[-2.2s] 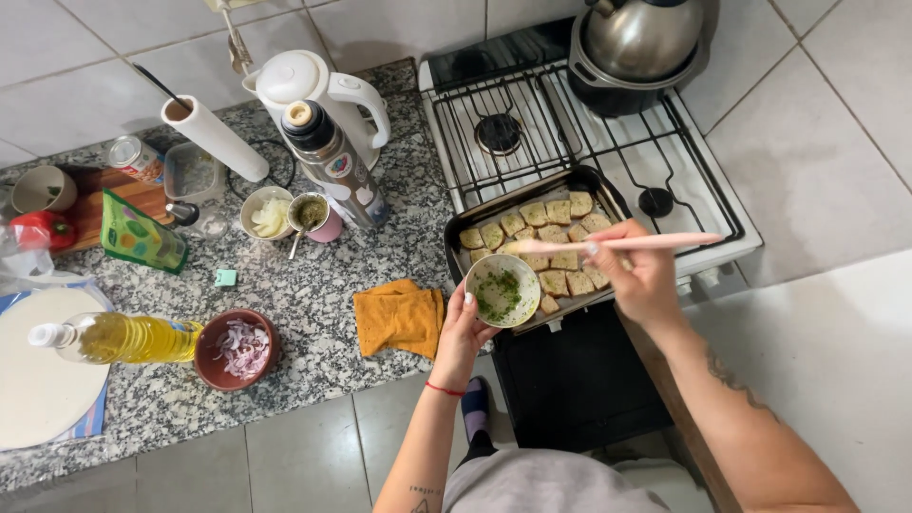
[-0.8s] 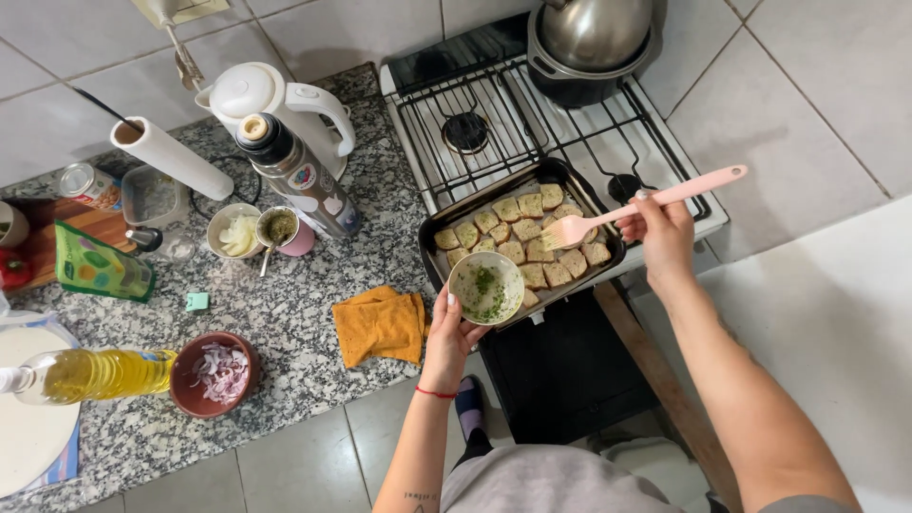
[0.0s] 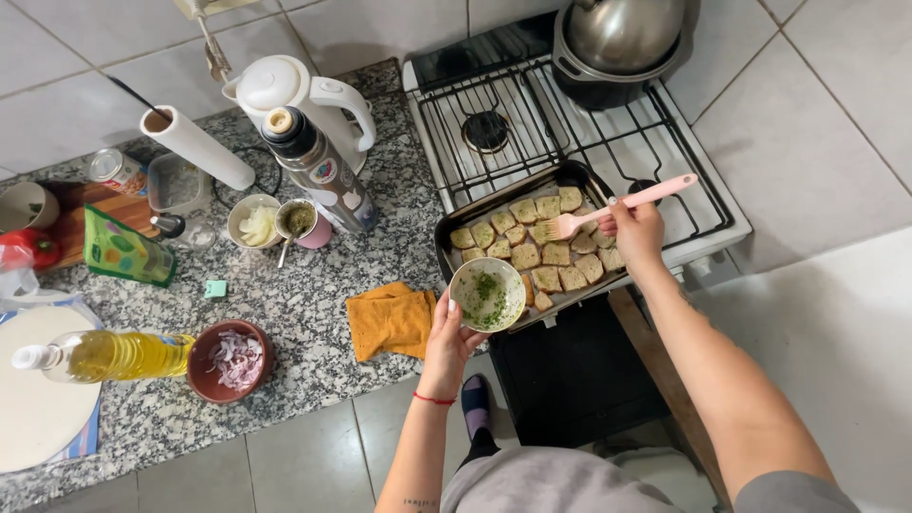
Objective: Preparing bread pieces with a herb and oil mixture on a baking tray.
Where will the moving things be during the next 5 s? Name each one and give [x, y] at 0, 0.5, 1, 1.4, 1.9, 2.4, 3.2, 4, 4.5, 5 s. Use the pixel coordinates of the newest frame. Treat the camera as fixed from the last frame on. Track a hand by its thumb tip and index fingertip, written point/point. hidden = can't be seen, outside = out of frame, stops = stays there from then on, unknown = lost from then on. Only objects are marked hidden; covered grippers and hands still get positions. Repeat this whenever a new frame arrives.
small white bowl of herb oil: [487, 295] [482, 296] [491, 299] [556, 312] [574, 338] [547, 291] [493, 293] [499, 301] [539, 304] [542, 299]
pink silicone basting brush: [616, 208] [585, 245] [604, 248] [605, 317] [623, 322] [607, 249] [652, 234] [611, 244] [599, 278] [600, 280]
left hand: [451, 305]/[456, 285] [447, 307]/[452, 287] [457, 306]/[462, 284] [520, 315]/[521, 292] [542, 347]/[539, 319] [514, 296]/[520, 279] [458, 296]/[465, 277] [463, 303]/[471, 282] [507, 312]/[504, 284] [512, 305]/[509, 277]
right hand: [615, 203]/[613, 205] [575, 253]/[578, 245] [593, 253]/[597, 248] [597, 320]/[593, 310] [611, 333]/[608, 333] [589, 255]/[585, 252] [642, 225]/[639, 228] [607, 239]/[605, 239] [585, 285]/[580, 279] [585, 284]/[581, 285]

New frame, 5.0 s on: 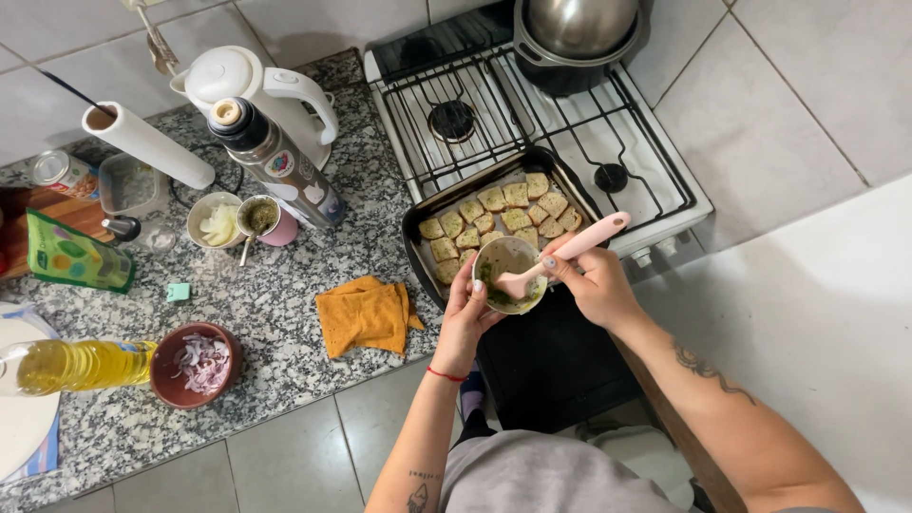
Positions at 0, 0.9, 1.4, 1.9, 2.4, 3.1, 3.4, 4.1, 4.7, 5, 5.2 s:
small white bowl of herb oil: [509, 275] [482, 270] [470, 270] [474, 269] [505, 268] [486, 263] [465, 269] [462, 267] [473, 263] [492, 260] [493, 257]
pink silicone basting brush: [563, 254] [633, 178] [582, 178] [608, 170] [575, 235] [579, 243] [627, 206] [579, 240] [597, 194] [531, 243] [534, 223]
left hand: [479, 282]/[476, 255] [448, 277]/[452, 256] [438, 281]/[441, 260] [440, 277]/[445, 256] [467, 274]/[473, 252] [451, 267]/[457, 250] [429, 276]/[436, 258] [424, 272]/[434, 252] [437, 271]/[443, 249] [459, 262]/[463, 238] [459, 263]/[462, 239]
right hand: [549, 258]/[545, 259] [616, 175]/[619, 184] [569, 173]/[586, 175] [591, 164]/[588, 169] [561, 240]/[553, 240] [599, 232]/[585, 237] [631, 197]/[622, 194] [573, 249]/[567, 237] [575, 198]/[572, 191] [517, 248]/[514, 239] [525, 228]/[516, 227]

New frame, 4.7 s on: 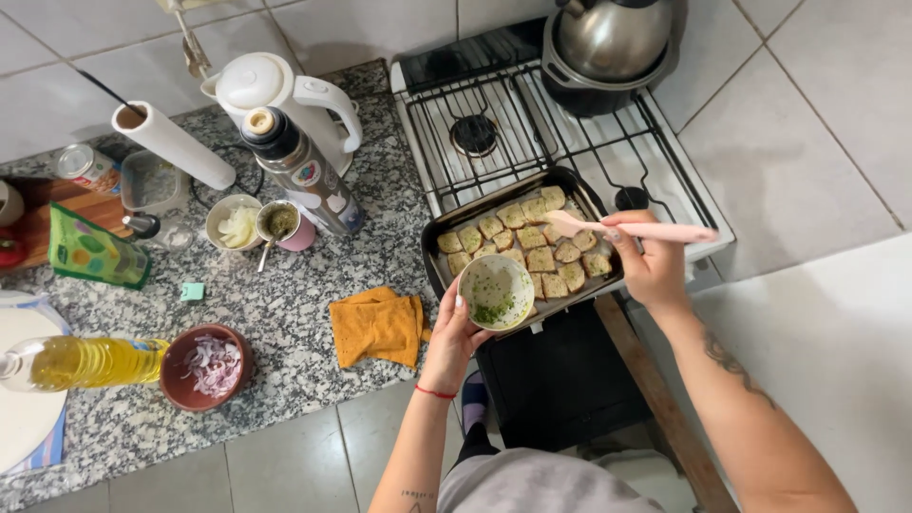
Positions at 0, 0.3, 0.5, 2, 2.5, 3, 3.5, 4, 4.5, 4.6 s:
small white bowl of herb oil: [496, 292] [516, 291] [517, 288] [480, 291] [483, 291] stops
pink silicone basting brush: [627, 229] [559, 278] [563, 257] [639, 206] [608, 207] [577, 230] [582, 238] [582, 263] [646, 223] [636, 222]
left hand: [460, 300]/[465, 277] [483, 292]/[485, 266] [483, 294]/[484, 267] [443, 298]/[450, 277] [446, 301]/[453, 277] stops
right hand: [604, 233]/[601, 225] [546, 283]/[543, 273] [554, 262]/[544, 261] [635, 195]/[632, 198] [606, 204]/[603, 202] [575, 231]/[569, 220] [582, 240]/[572, 233] [580, 269]/[572, 259] [637, 216]/[633, 216] [631, 217]/[627, 217]

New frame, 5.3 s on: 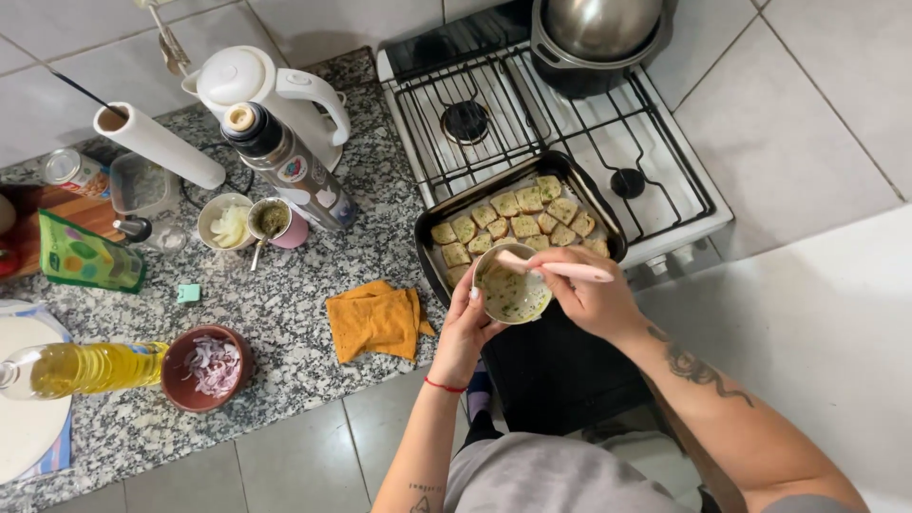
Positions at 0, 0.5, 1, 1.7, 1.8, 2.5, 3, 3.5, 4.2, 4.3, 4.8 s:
small white bowl of herb oil: [513, 284] [498, 277] [473, 282] [472, 284] [472, 285] [480, 292] [488, 272] [459, 276] [441, 297] [442, 308] [428, 368]
pink silicone basting brush: [554, 266] [587, 247] [602, 219] [614, 222] [591, 249] [596, 246] [529, 273] [612, 208] [622, 173] [615, 179] [573, 280]
left hand: [478, 293]/[481, 266] [464, 287]/[469, 269] [436, 294]/[441, 275] [434, 299]/[439, 276] [435, 297]/[443, 275] [444, 301]/[449, 278] [461, 285]/[455, 255] [433, 292]/[427, 268] [408, 316]/[405, 287] [410, 331]/[408, 301] [390, 393]/[387, 357]
right hand: [542, 270]/[537, 260] [577, 247]/[567, 246] [597, 215]/[594, 215] [610, 226]/[608, 218] [593, 253]/[583, 247] [595, 251]/[587, 241] [520, 285]/[515, 278] [616, 201]/[602, 202] [608, 167]/[606, 168] [614, 172]/[612, 174] [569, 280]/[561, 270]

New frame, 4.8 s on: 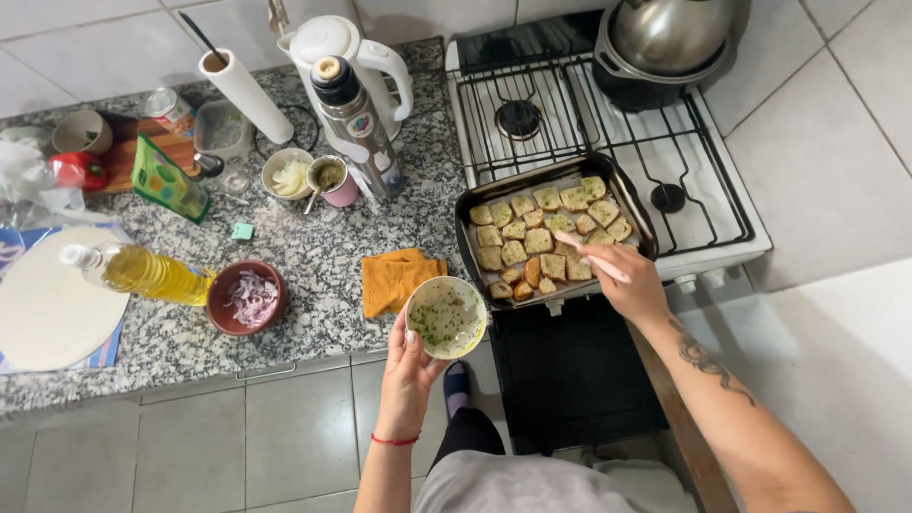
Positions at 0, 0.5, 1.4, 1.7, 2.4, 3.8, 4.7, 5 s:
small white bowl of herb oil: [446, 316] [409, 235] [434, 225] [438, 213] [405, 207] [414, 211] [462, 207] [464, 206]
pink silicone basting brush: [590, 256] [543, 247] [467, 231] [488, 216] [589, 250] [625, 267] [501, 243] [513, 231]
left hand: [410, 330]/[411, 304] [382, 258]/[399, 237] [420, 233]/[441, 221] [422, 224]/[443, 213] [381, 220]/[399, 211] [389, 223]/[409, 213] [444, 213]/[466, 203] [446, 213]/[466, 203]
right hand: [587, 256]/[580, 246] [539, 269]/[533, 252] [457, 232]/[458, 225] [476, 219]/[477, 213] [595, 242]/[590, 244] [620, 261]/[617, 265] [486, 242]/[487, 235] [497, 228]/[498, 225]

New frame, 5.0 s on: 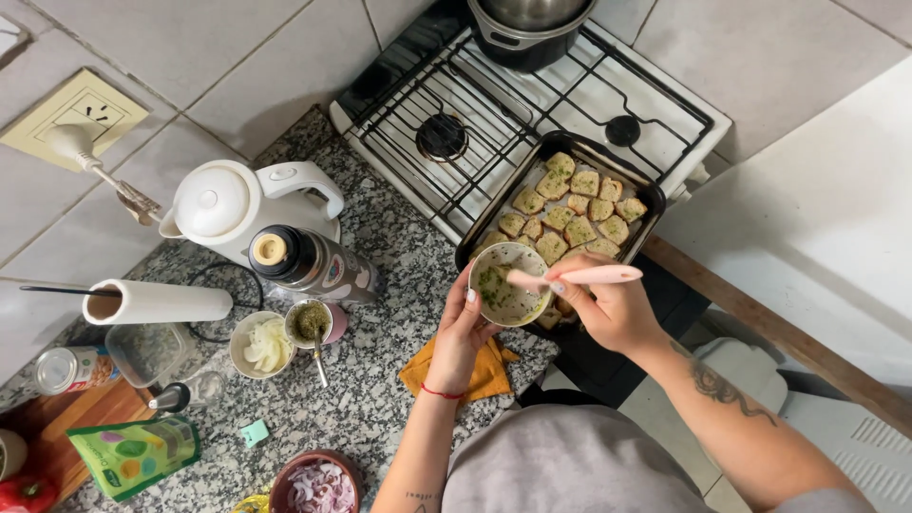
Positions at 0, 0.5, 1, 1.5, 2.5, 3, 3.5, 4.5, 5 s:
small white bowl of herb oil: [510, 284] [509, 279] [489, 297] [485, 297] [381, 358] [371, 359] stops
pink silicone basting brush: [571, 276] [612, 263] [630, 177] [613, 214] [481, 377] [370, 351] [381, 345] [385, 330] [370, 341]
left hand: [473, 291]/[477, 264] [476, 291]/[479, 267] [454, 310]/[455, 284] [447, 314]/[450, 288] [368, 370]/[365, 355] [374, 428]/[373, 404] [378, 413]/[376, 391] [372, 372]/[368, 355] [375, 398]/[353, 374]
right hand: [554, 283]/[551, 279] [629, 257]/[612, 255] [629, 167]/[625, 168] [618, 223]/[610, 214] [488, 388]/[466, 383] [367, 370]/[367, 365] [383, 389]/[370, 372] [468, 396]/[443, 370] [455, 400]/[430, 374]

